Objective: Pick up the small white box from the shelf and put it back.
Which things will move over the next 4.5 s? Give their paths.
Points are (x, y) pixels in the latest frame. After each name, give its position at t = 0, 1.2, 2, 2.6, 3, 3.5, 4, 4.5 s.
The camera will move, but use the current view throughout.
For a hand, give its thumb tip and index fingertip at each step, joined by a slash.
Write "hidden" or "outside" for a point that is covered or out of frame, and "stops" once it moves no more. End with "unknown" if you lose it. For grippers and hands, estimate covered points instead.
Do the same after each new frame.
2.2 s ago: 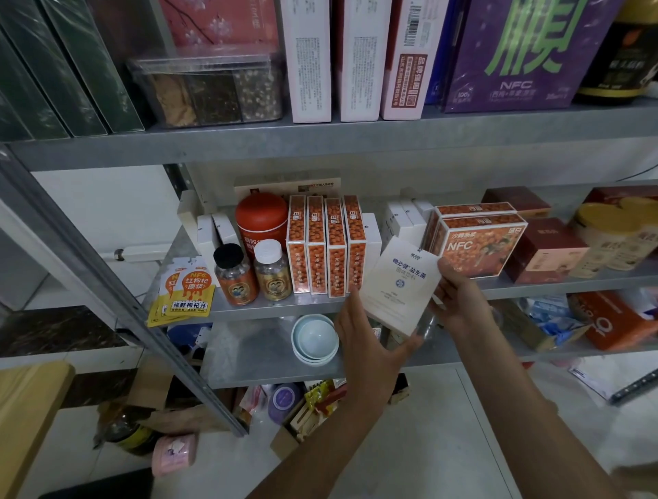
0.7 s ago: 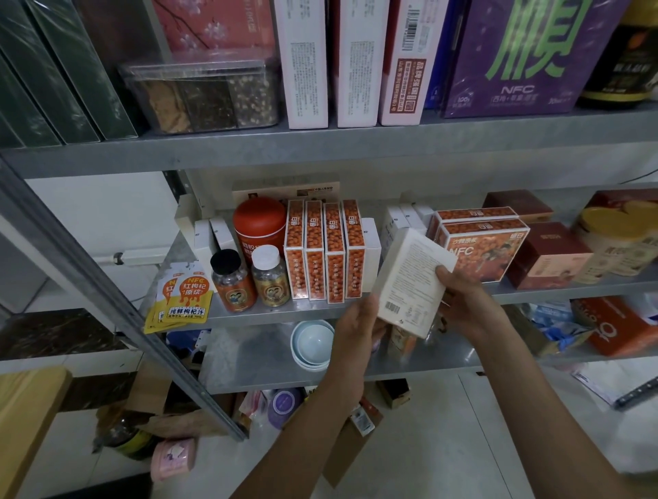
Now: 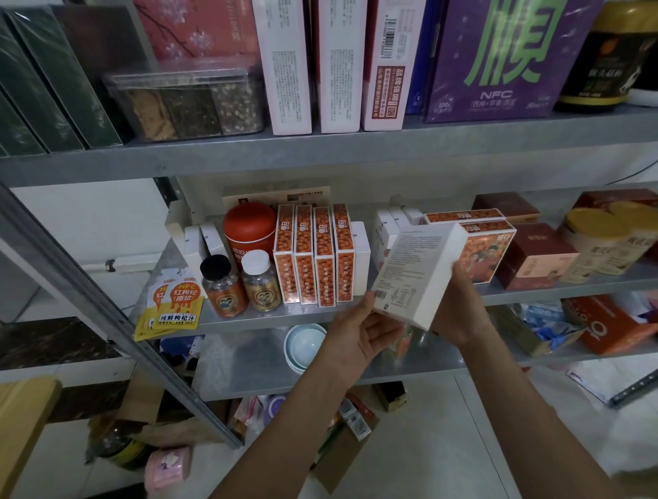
small white probiotic box: (416, 275) (422, 254) (376, 250) (373, 244) stops
small white probiotic box: (385, 230) (385, 230) (385, 230) (385, 230) (397, 247) (416, 283) (405, 291) (413, 299)
left hand: (373, 293)/(384, 293) (352, 250)/(351, 238) (350, 275)/(356, 240) (349, 282)/(356, 241) (348, 285)/(357, 242) (354, 265)/(352, 245) (368, 308)/(377, 306) (378, 326)/(389, 325)
right hand: (445, 262)/(403, 245) (448, 260)/(458, 239) (379, 265)/(388, 243) (392, 261)/(398, 239) (401, 256)/(411, 249) (453, 271)/(456, 272) (442, 268)/(441, 266) (443, 254)/(396, 261)

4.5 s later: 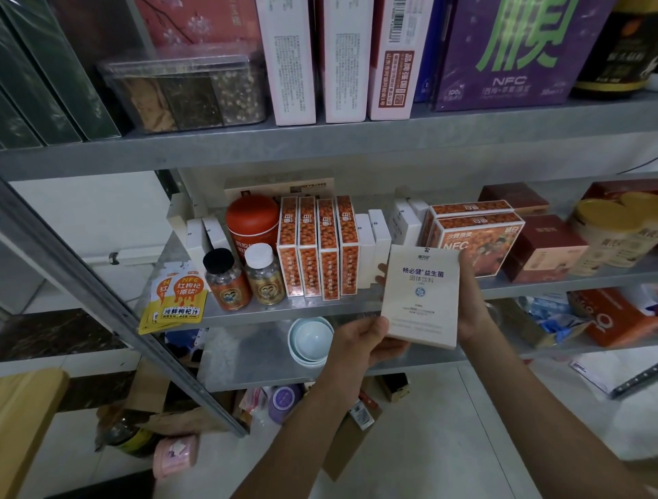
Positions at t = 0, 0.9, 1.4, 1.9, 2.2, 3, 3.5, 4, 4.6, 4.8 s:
small white probiotic box: (422, 295) (397, 284) (391, 287) (400, 287) (404, 290) (410, 256) (386, 239) (414, 233) stops
small white probiotic box: (405, 223) (405, 223) (405, 223) (405, 223) (405, 223) (405, 223) (405, 223) (405, 223) (425, 208) (431, 216)
left hand: (383, 321)/(395, 320) (378, 298)/(378, 296) (360, 302)/(362, 298) (368, 307)/(374, 305) (364, 295)/(360, 286) (355, 264)/(346, 227) (354, 279)/(347, 235) (361, 263)/(355, 214) (356, 265)/(364, 225) (358, 263)/(364, 226)
right hand: (451, 248)/(402, 255) (414, 266)/(396, 260) (425, 266)/(419, 269) (424, 292)/(420, 263) (424, 289)/(428, 273) (418, 274)/(431, 243) (390, 250)/(401, 220) (414, 248)/(410, 213) (407, 239)/(413, 219) (411, 232)/(419, 219)

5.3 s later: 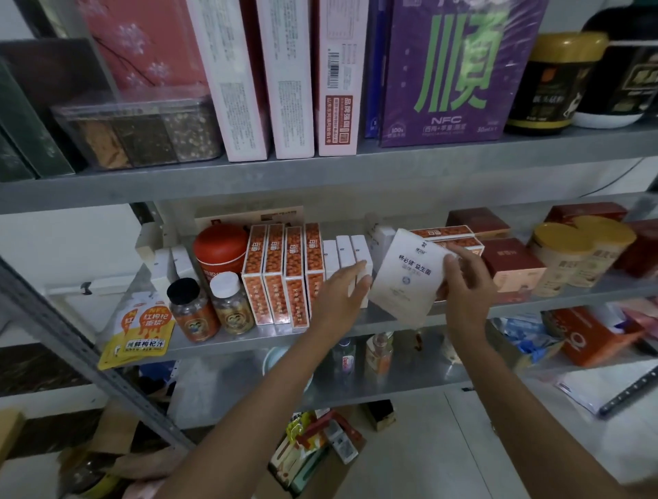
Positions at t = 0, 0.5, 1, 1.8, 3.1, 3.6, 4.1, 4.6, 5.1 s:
small white probiotic box: (410, 277) (421, 284) (412, 287) (396, 285) (401, 284) (412, 281) (407, 278) (402, 233) (369, 262)
left hand: (371, 272)/(369, 262) (385, 315)/(389, 309) (373, 311)/(373, 306) (415, 323)/(362, 290) (371, 295)/(369, 294) (398, 323)/(379, 268) (383, 295)/(371, 279) (362, 289)/(364, 249) (344, 288)/(357, 254)
right hand: (450, 257)/(447, 251) (455, 252)/(447, 249) (439, 254)/(437, 252) (428, 249)/(412, 252) (415, 271)/(421, 252) (424, 260)/(442, 262) (440, 277)/(432, 250) (419, 231)/(435, 208) (375, 258)/(376, 245)

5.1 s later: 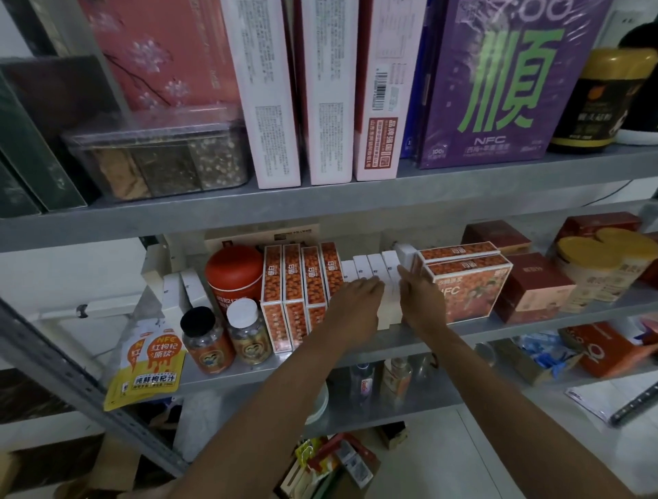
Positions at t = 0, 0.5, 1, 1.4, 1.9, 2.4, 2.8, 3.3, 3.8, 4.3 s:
small white probiotic box: (407, 255) (407, 255) (409, 242) (457, 240) (498, 300) (512, 309) (491, 306) (477, 312) (480, 304) (450, 280)
left hand: (370, 312)/(382, 275) (377, 311)/(389, 270) (371, 305)/(392, 265) (392, 281)/(394, 263) (462, 315)/(467, 315) (510, 329)/(461, 297) (466, 320)/(459, 318) (445, 325)/(440, 321) (468, 350)/(456, 307) (417, 310)/(410, 287)
right hand: (401, 280)/(400, 265) (424, 239)/(428, 240) (403, 232)/(415, 246) (483, 205)/(472, 218) (490, 260)/(479, 261) (508, 256)/(479, 263) (479, 281)/(466, 264) (467, 278)/(466, 271) (463, 273)/(462, 265) (482, 271)/(466, 261)

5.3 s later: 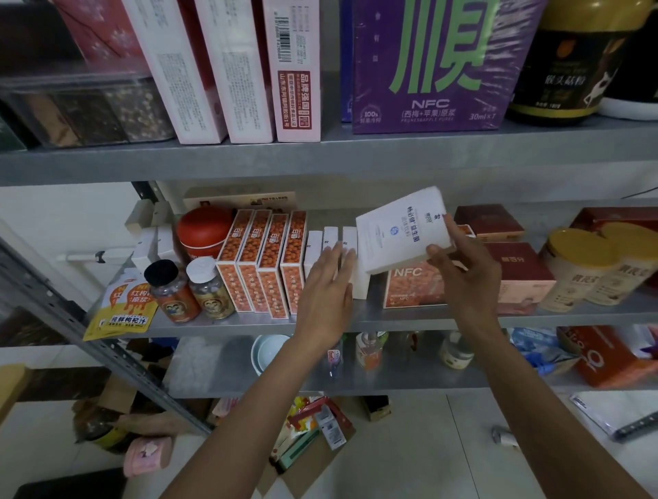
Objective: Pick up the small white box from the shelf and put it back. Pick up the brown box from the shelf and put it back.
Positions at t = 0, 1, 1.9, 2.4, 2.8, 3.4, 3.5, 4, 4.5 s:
small white probiotic box: (405, 230) (386, 232) (376, 255) stops
orange NFC juice box: (418, 284) (418, 284) (418, 284) (429, 280) (440, 291) (487, 328) (491, 335) (504, 320) (495, 298)
left hand: (346, 282)/(348, 244) (345, 283)/(358, 251) (339, 285)/(368, 241) (350, 288)/(371, 245) (415, 303)/(403, 260) (431, 296)/(443, 320) (434, 301)/(450, 331) (521, 375)/(481, 300) (475, 337)/(474, 297)
right hand: (430, 248)/(448, 213) (387, 240)/(398, 210) (370, 277)/(383, 239) (437, 276)/(465, 247) (460, 302)/(473, 271) (526, 331)/(516, 296) (522, 352)/(507, 322) (523, 325)/(500, 317) (574, 277)/(528, 286)

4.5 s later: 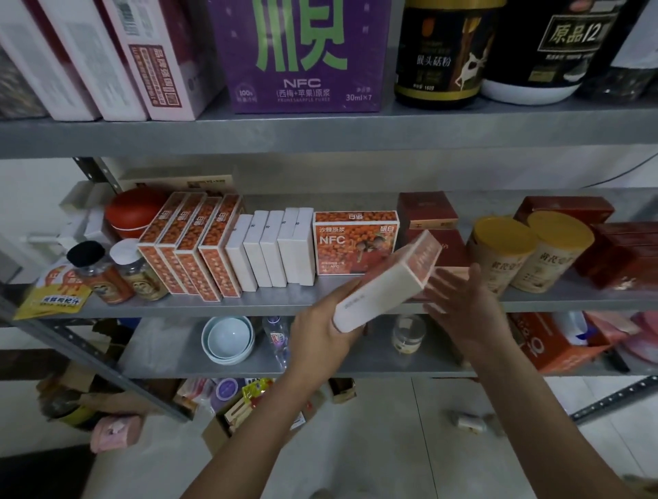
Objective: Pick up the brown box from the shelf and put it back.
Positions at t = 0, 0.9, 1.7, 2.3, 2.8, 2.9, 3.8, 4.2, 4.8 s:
orange NFC juice box: (389, 282) (368, 298) (376, 286) (363, 297) (351, 262) (350, 266) (351, 261) stops
orange NFC juice box: (355, 243) (355, 243) (355, 243) (355, 243) (355, 243) (355, 243) (352, 221) (363, 217) (395, 205)
left hand: (368, 320)/(367, 280) (368, 283)/(356, 276) (352, 262)/(340, 250) (346, 308)/(352, 274) (331, 272)/(335, 230) (330, 266)/(328, 228) (341, 303)/(330, 246) (346, 290)/(333, 233) (344, 253)/(323, 204)
right hand: (472, 263)/(433, 271) (413, 236)/(395, 270) (386, 305)/(401, 285) (383, 289)/(409, 235) (374, 265)/(380, 231) (373, 268)/(377, 233) (376, 229)/(367, 208) (392, 218)/(386, 198) (421, 227)/(428, 207)

